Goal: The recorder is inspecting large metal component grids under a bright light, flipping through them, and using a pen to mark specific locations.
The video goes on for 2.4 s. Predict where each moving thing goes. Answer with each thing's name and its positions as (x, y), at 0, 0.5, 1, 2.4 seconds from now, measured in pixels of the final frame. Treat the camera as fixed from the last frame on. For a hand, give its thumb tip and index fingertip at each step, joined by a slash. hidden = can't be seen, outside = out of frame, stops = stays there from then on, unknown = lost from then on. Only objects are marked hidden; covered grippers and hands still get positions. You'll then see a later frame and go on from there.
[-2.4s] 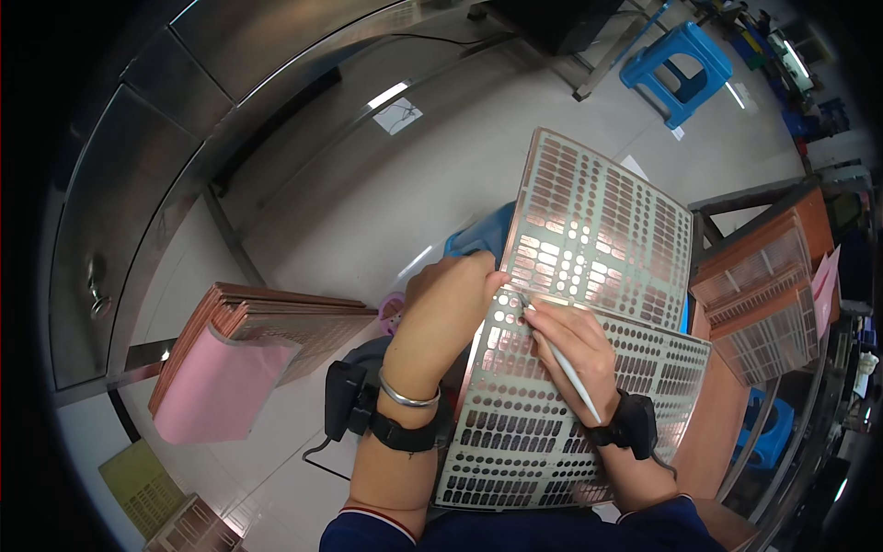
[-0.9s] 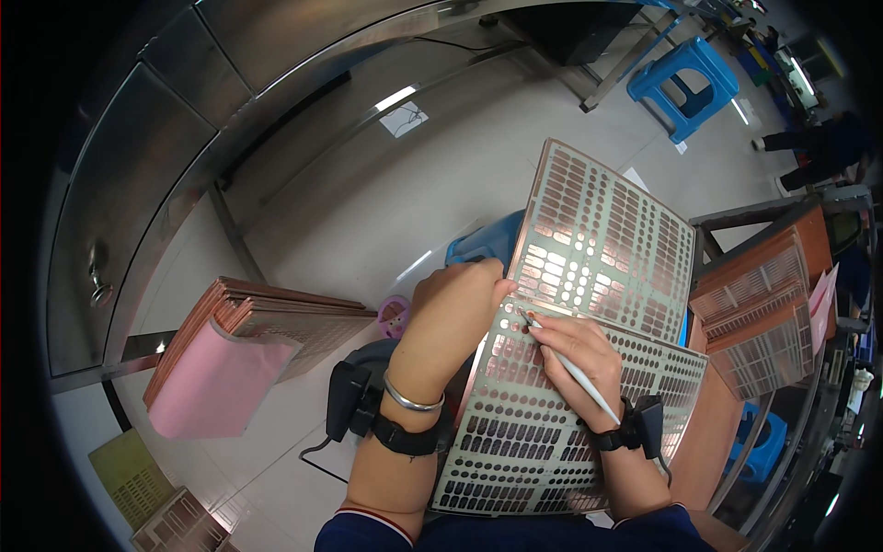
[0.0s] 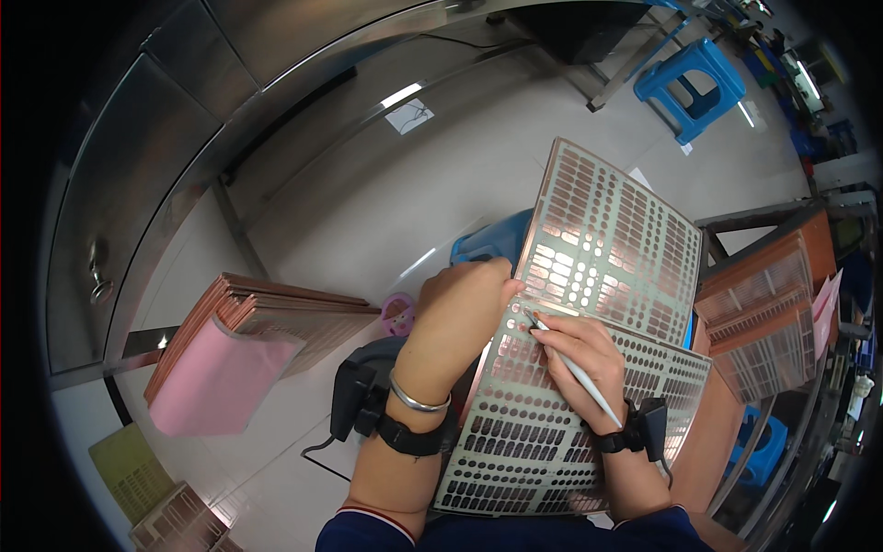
white marking pen: (577, 373) (588, 367) (580, 371) (735, 345)
copper and green metal grid sheet: (555, 413) (557, 412) (556, 413) (575, 379)
right hand: (549, 349)/(540, 331) (549, 346)/(543, 327) (549, 347)/(543, 328) (757, 309)/(752, 288)

